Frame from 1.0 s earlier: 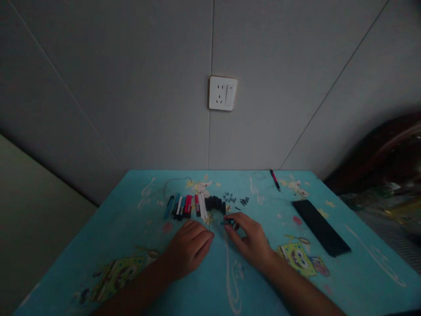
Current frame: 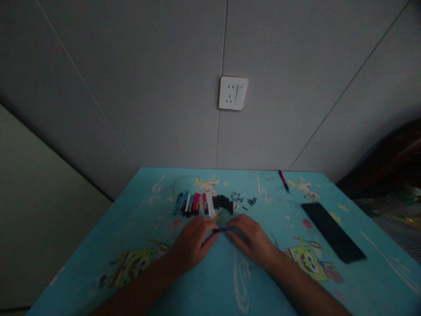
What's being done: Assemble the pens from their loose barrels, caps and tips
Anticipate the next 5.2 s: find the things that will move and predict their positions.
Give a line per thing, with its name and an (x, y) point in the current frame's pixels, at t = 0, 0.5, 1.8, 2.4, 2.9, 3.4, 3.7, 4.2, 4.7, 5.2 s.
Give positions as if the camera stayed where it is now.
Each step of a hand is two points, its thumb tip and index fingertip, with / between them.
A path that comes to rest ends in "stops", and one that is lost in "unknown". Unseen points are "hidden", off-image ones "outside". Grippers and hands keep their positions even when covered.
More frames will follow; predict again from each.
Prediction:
blue pen barrel with black grip: (224, 229) (225, 234) (213, 232) (211, 239) (212, 239) (212, 238) (212, 238) (214, 235) (220, 236) (221, 235)
left hand: (215, 234)/(217, 230) (219, 237)/(219, 234) (217, 237)/(218, 231) (218, 242)/(219, 236) (218, 243)/(221, 235) (217, 243)/(221, 235) (218, 243)/(221, 235) (216, 242)/(222, 235) (215, 238)/(224, 231) (216, 237)/(224, 231)
right hand: (231, 235)/(226, 229) (231, 240)/(225, 230) (229, 243)/(221, 230) (229, 241)/(223, 235) (228, 243)/(223, 239) (228, 242)/(223, 238) (228, 243)/(223, 239) (234, 228)/(230, 224) (247, 212)/(245, 211) (243, 215)/(240, 215)

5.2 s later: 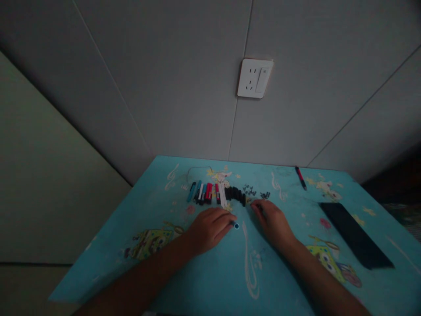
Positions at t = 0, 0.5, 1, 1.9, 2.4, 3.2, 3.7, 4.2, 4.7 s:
blue pen barrel with black grip: (234, 224) (234, 230) (235, 233) (238, 216) (241, 217) (238, 229) (241, 229) stops
left hand: (229, 225)/(237, 221) (229, 231)/(236, 224) (229, 232)/(235, 225) (229, 223)/(237, 216) (230, 221)/(236, 214) (231, 232)/(233, 227) (231, 235)/(238, 229) (231, 235)/(238, 228) (233, 242)/(240, 238)
right hand: (256, 208)/(253, 207) (252, 211)/(247, 209) (262, 205)/(258, 202) (258, 207)/(254, 202) (246, 221)/(241, 216) (236, 236)/(234, 234) stops

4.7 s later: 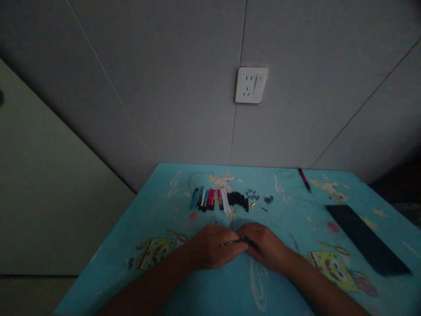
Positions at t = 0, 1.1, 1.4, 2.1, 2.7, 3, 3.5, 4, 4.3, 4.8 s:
blue pen barrel with black grip: (245, 240) (247, 250) (249, 253) (250, 242) (263, 223) (245, 218) (244, 218) (245, 227) (246, 232) (250, 239)
left hand: (237, 250)/(244, 246) (233, 233)/(239, 216) (227, 218)/(222, 200) (202, 202)/(204, 199) (202, 198)/(204, 192) (183, 187)/(185, 184) (201, 194)/(204, 190) (236, 229)/(240, 224) (238, 234)/(241, 230) (199, 197)/(204, 193)
right hand: (241, 246)/(238, 243) (247, 252)/(240, 250) (250, 255)/(239, 247) (248, 246)/(238, 238) (257, 235)/(252, 226) (253, 230)/(246, 222) (251, 229)/(244, 220) (249, 235)/(243, 226) (248, 242)/(242, 231) (250, 245)/(243, 236)

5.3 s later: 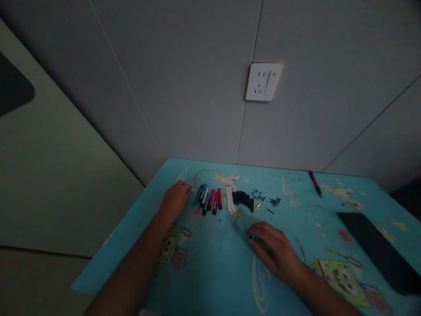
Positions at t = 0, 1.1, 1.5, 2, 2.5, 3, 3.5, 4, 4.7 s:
blue pen barrel with black grip: (254, 239) (248, 241) (249, 242) (249, 248) (247, 244) (248, 243) (240, 240) (213, 204) (208, 202)
left hand: (191, 191)/(192, 191) (239, 238)/(247, 231) (239, 242)/(247, 234) (241, 255)/(249, 245) (244, 249)/(251, 237) (244, 249)/(249, 239) (239, 244)/(240, 235) (217, 209)/(217, 202) (208, 189)/(210, 188)
right hand: (254, 245)/(246, 234) (251, 247)/(243, 237) (251, 247)/(244, 237) (253, 253)/(244, 242) (251, 250)/(244, 241) (252, 250)/(244, 238) (247, 245)/(241, 244) (235, 208)/(235, 207) (239, 205)/(240, 208)

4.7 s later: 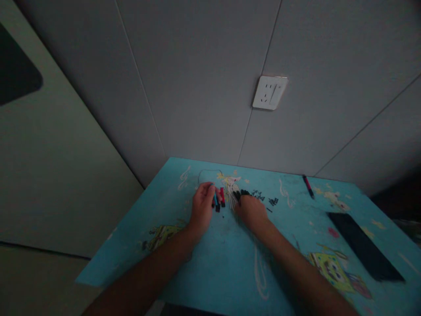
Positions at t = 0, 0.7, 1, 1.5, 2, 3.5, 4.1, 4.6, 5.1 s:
blue pen barrel with black grip: (214, 199) (239, 219) (238, 219) (239, 222) (239, 232) (237, 238) (227, 201) (240, 205) (242, 200)
thin white ink refill: hidden (258, 207) (255, 210) (260, 216) (256, 213) (252, 210) (251, 207) (262, 208) (260, 207)
left hand: (215, 187)/(216, 187) (247, 223)/(244, 219) (246, 224)/(243, 220) (246, 226)/(243, 221) (246, 223)/(248, 226) (247, 218)/(249, 222) (220, 191)/(221, 191) (231, 199)/(228, 196) (232, 200)/(229, 198)
right hand: (241, 204)/(241, 207) (258, 212)/(256, 210) (252, 218)/(249, 216) (253, 220)/(248, 217) (253, 216)/(250, 219) (250, 212)/(250, 221) (250, 213)/(244, 213) (257, 210)/(252, 212) (255, 209)/(250, 208)

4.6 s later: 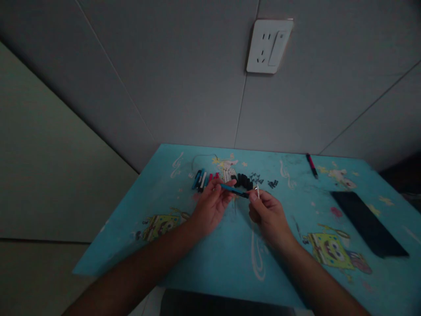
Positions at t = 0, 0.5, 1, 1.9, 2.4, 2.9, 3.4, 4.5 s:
blue pen barrel with black grip: (234, 190) (236, 185) (248, 200) (253, 204) (240, 202) (248, 194) (250, 197) (245, 193)
thin white ink refill: (258, 192) (256, 191) (259, 192) (256, 193) (251, 196) (269, 193) (295, 189) (275, 190)
left hand: (223, 185)/(222, 182) (225, 186)/(222, 183) (245, 208)/(248, 204) (231, 200)/(240, 191) (236, 203)/(242, 198) (234, 198)/(236, 195) (236, 201)/(238, 198) (233, 198)/(236, 192)

